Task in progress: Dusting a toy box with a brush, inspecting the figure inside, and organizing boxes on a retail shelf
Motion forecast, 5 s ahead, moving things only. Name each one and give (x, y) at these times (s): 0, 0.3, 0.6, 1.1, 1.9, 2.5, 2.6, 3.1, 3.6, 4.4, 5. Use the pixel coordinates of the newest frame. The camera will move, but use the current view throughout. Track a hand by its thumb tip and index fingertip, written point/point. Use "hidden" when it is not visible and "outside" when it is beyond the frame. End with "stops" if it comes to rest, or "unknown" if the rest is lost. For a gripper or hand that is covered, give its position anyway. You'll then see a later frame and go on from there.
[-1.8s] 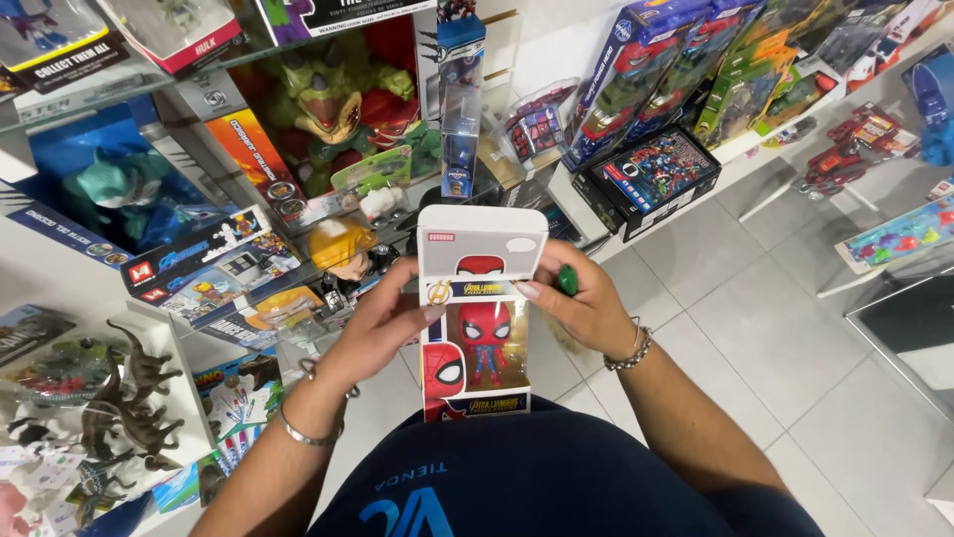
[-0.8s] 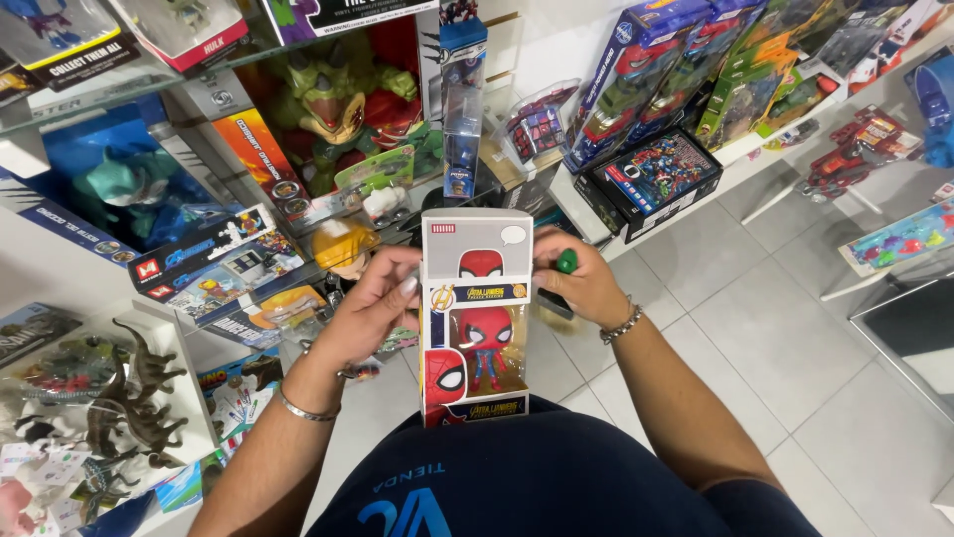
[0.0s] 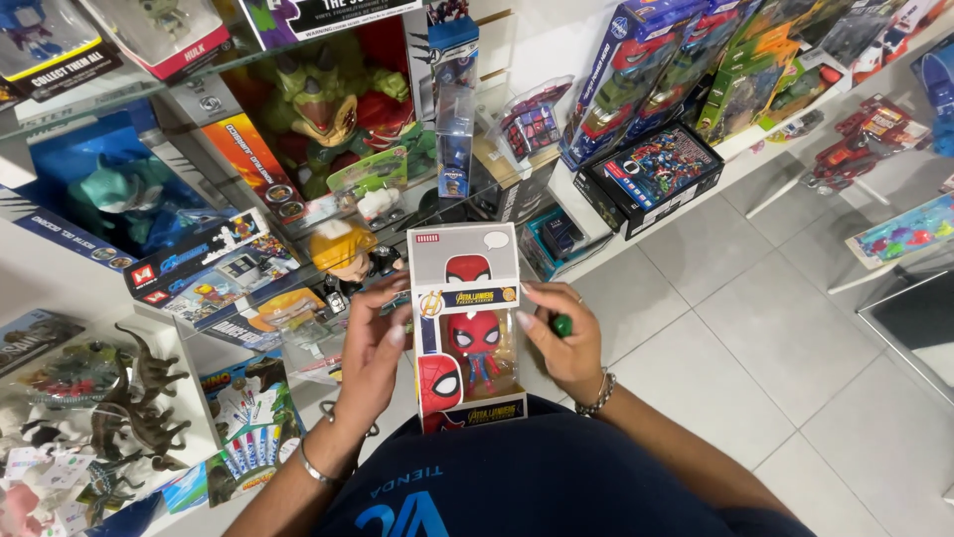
Spider-Man toy box: (467, 327) (467, 324) (459, 305) (462, 332) (469, 330) (486, 362) (474, 357) (470, 369) (470, 362) (450, 357) (387, 316)
green-handled paintbrush: (562, 328) (551, 349) (558, 318) (573, 290) (602, 265) (542, 286) (541, 284) (597, 274) (582, 336) (579, 300) (577, 317)
Spider-Man figure: (475, 342) (476, 342) (466, 327) (475, 331) hidden hidden hidden (518, 304) (509, 280) (557, 216) (558, 232)
clear plastic tray: hidden hidden hidden hidden (472, 289) (491, 324) (493, 323) (518, 278) (506, 263) (547, 220) (546, 237)
clear plastic cover: hidden hidden hidden hidden hidden hidden hidden (518, 282) (506, 268) (550, 217) (548, 234)
left hand: (400, 332)/(401, 301) (449, 363)/(413, 309) (436, 339)/(400, 271) (444, 334)/(413, 263) (432, 358)/(407, 277) (446, 386)/(439, 290) (447, 403)/(447, 288) (456, 377)/(437, 290) (449, 369)/(428, 290) (429, 382)/(409, 301) (376, 322)/(355, 282)
right hand: (522, 314)/(526, 293) (517, 338)/(521, 298) (561, 268)/(537, 254) (515, 289)/(528, 265) (551, 307)/(524, 309) (508, 334)/(513, 314) (509, 326)/(515, 316) (532, 231)/(525, 234) (509, 325)/(507, 252) (576, 223)/(572, 215) (580, 240)/(573, 235)

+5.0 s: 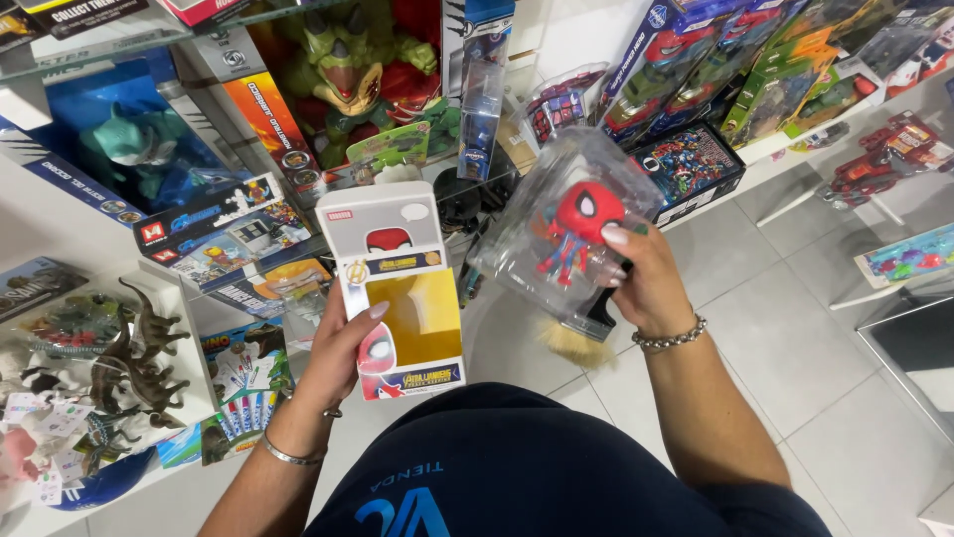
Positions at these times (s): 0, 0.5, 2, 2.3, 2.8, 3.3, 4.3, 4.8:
Spider-Man toy box: (398, 295) (463, 296) (455, 290) (448, 286) (449, 285) (439, 287) (425, 297) (421, 307)
green-handled paintbrush: (592, 313) (556, 344) (599, 248) (593, 236) (591, 248) (607, 300) (688, 299) hidden
Spider-Man figure: (581, 225) (483, 285) (473, 281) (466, 272) (466, 276) (454, 280) (437, 290) (436, 300)
clear plastic tray: (568, 230) (477, 300) (465, 296) (461, 287) (455, 291) (445, 296) (427, 306) (428, 315)
clear plastic cover: (571, 227) (480, 297) (467, 294) (465, 283) (530, 228) (626, 224) (653, 200) (670, 165)
left hand: (388, 301)/(367, 258) (435, 295)/(436, 278) (419, 313)/(426, 280) (413, 300)/(427, 273) (410, 302)/(421, 279) (399, 301)/(412, 277) (393, 319)/(399, 290) (393, 328)/(395, 297)
right hand: (604, 235)/(595, 230) (511, 286)/(508, 272) (504, 392)/(450, 229) (502, 374)/(450, 204) (560, 332)/(548, 137) (702, 287)/(622, 185) (644, 233)/(687, 187) (638, 192)/(697, 170)

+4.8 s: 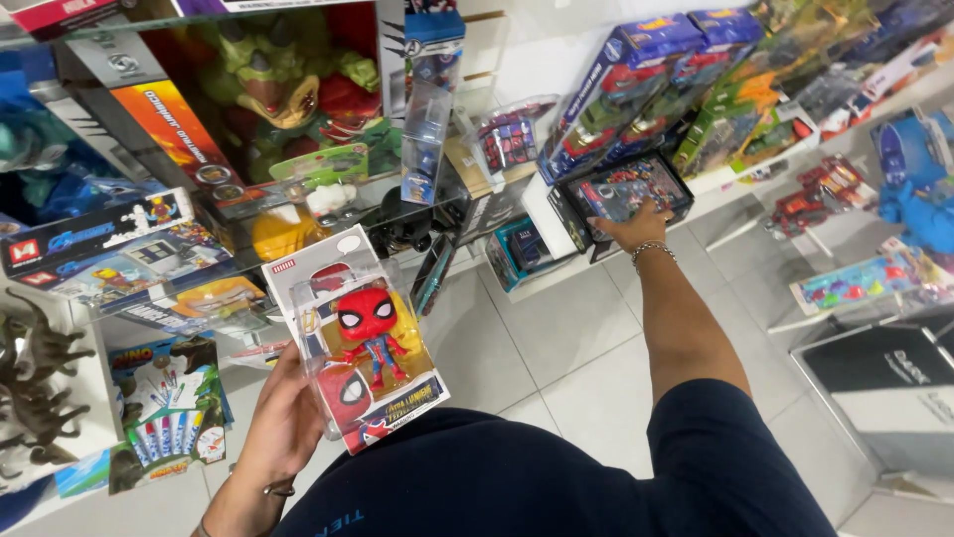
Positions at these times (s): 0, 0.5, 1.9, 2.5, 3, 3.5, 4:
Spider-Man toy box: (355, 337) (354, 329) (374, 323) (360, 334) (372, 350) (360, 355) (379, 357)
green-handled paintbrush: hidden hidden (498, 310) (489, 305) (492, 321) (500, 333) (506, 343)
Spider-Man figure: (371, 330) (369, 318) (402, 328) (389, 350) (391, 366) (400, 363) (392, 374)
clear plastic tray: (362, 346) (361, 336) (395, 347) (379, 363) (380, 374) (368, 377) (385, 385)
clear plastic cover: (623, 195) (616, 183) (593, 207) stops
left hand: (320, 361)/(328, 324) (321, 354)/(330, 326) (328, 320)/(353, 302) (330, 334)/(328, 304) (345, 357)/(342, 307) (326, 351)/(289, 275) (320, 366)/(336, 305)
right hand: (591, 221)/(649, 202) (590, 211)/(643, 185) (395, 347)/(391, 291) (380, 363)/(381, 314) (383, 379)/(384, 328) (388, 377)/(391, 319) (379, 384)/(385, 333)

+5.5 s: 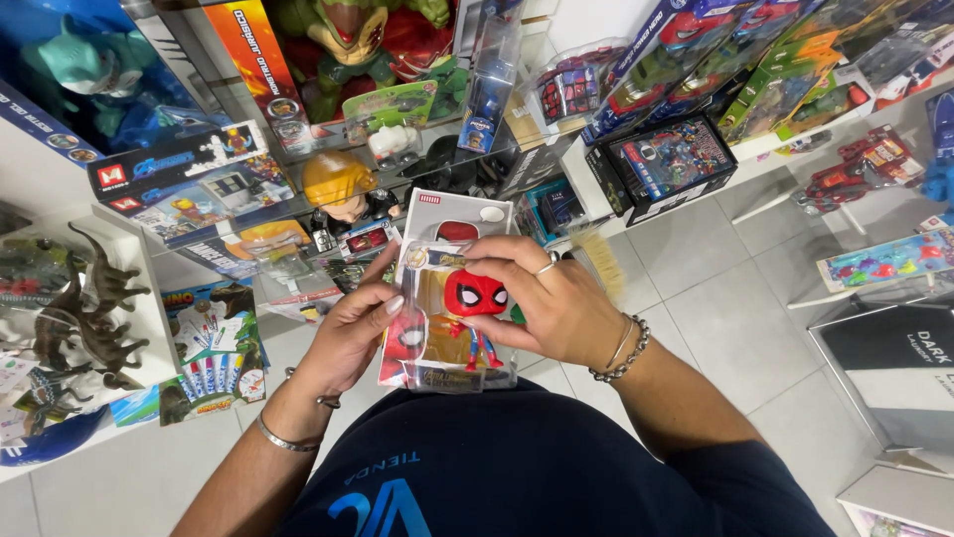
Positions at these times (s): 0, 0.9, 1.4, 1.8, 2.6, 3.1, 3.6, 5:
Spider-Man toy box: (446, 289) (442, 277) (441, 279) (451, 290) (445, 293) (426, 276) (439, 267) (434, 268)
green-handled paintbrush: (581, 268) (569, 311) (584, 319) (562, 206) (570, 239) (574, 257) (596, 286) (517, 339)
Spider-Man figure: (477, 307) (565, 270) (604, 256) (521, 192) (479, 213) (529, 247) (542, 270) (503, 392)
clear plastic tray: (458, 318) (453, 306) (452, 307) (461, 327) (457, 330) (428, 307) (441, 295) (454, 307)
gold spider-legs accessory: (452, 327) (459, 315) (458, 321) (466, 342) (465, 349) (431, 322) (445, 312) (461, 323)
left hand: (400, 303)/(407, 317) (396, 293)/(395, 304) (394, 296)/(397, 309) (404, 310)/(406, 320) (398, 308)/(401, 320) (366, 296)/(379, 294) (381, 281)/(386, 291) (401, 279)/(407, 294)
right hand: (468, 317)/(467, 265) (577, 264)/(553, 223) (621, 239)/(592, 215) (515, 204)/(533, 149) (463, 230)/(473, 172) (524, 256)/(545, 210) (528, 289)/(558, 244) (490, 382)/(466, 314)

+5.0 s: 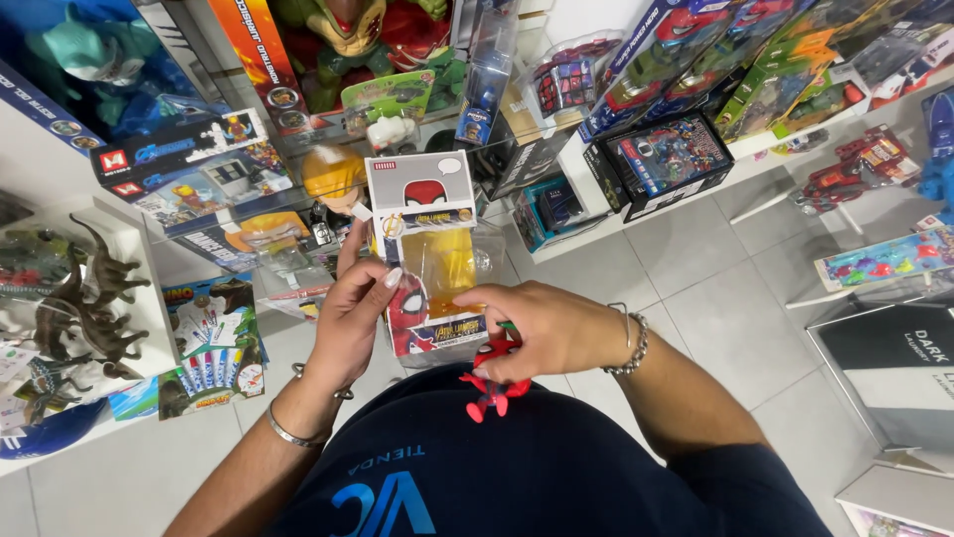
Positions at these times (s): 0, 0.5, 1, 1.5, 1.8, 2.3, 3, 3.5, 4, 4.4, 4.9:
Spider-Man toy box: (428, 257) (427, 264) (422, 267) (439, 275) (437, 277) (431, 265) (429, 262) (430, 266) (432, 266) (427, 264) (417, 258)
green-handled paintbrush: (510, 328) (495, 322) (555, 304) (516, 291) (516, 294) (536, 307) (549, 293) (528, 290) (532, 296) (574, 273) (569, 277)
Spider-Man figure: (496, 380) (481, 370) (502, 291) (465, 288) (457, 297) (448, 282) (444, 281) (445, 287) (447, 287) (442, 284) (432, 272)
clear plastic tray: (447, 295) (445, 299) (433, 298) (443, 304) (439, 305) (435, 290) (434, 289) (435, 293) (437, 293) (433, 290) (423, 281)
gold spider-legs accessory: (455, 312) (461, 330) (472, 322) (482, 328) (480, 330) (476, 304) (487, 262) (486, 231) (479, 214) stops
left hand: (395, 268)/(401, 283) (395, 277)/(399, 294) (381, 280)/(392, 296) (395, 282)/(403, 301) (394, 281)/(403, 302) (383, 274)/(391, 295) (381, 271)/(390, 289) (382, 272)/(391, 290) (383, 274)/(392, 292) (381, 270)/(389, 287) (368, 262)/(378, 278)
right hand: (483, 370)/(460, 304) (468, 363)/(458, 322) (505, 286)/(489, 244) (461, 304)/(456, 250) (454, 314)/(455, 257) (496, 307)/(483, 294) (512, 233)/(505, 229) (519, 205)/(515, 204) (515, 215)/(511, 211) (505, 250)/(505, 240) (517, 248)/(507, 246)

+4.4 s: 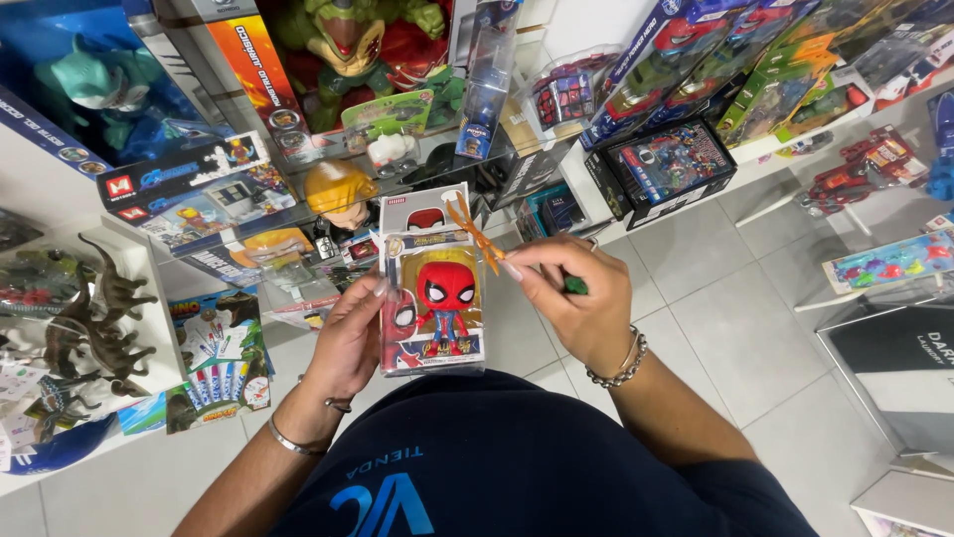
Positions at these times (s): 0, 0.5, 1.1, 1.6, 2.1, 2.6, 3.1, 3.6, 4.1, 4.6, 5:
green-handled paintbrush: (574, 286) (569, 291) (575, 303) (530, 305) (585, 278) (594, 267) (584, 261) (549, 294) (558, 293) (567, 291) (508, 290)
Spider-Man figure: (444, 297) (434, 285) (444, 286) (451, 291) (449, 292) (450, 293) (450, 295) (446, 294) (466, 300) (454, 293) (455, 290)
gold spider-legs accessory: (477, 234) (473, 234) (500, 318) (481, 319) (468, 318) (474, 312) (468, 314) (464, 313) (468, 313) (471, 313) hidden
right hand: (505, 264)/(505, 254) (517, 262)/(507, 261) (543, 335)/(532, 330) (508, 328)/(507, 325) (487, 317)/(489, 319) (503, 316)/(511, 321) (484, 306)/(489, 322) (489, 305)/(498, 262) (475, 315)/(475, 259) (575, 267)/(545, 249) (581, 424)/(566, 332)

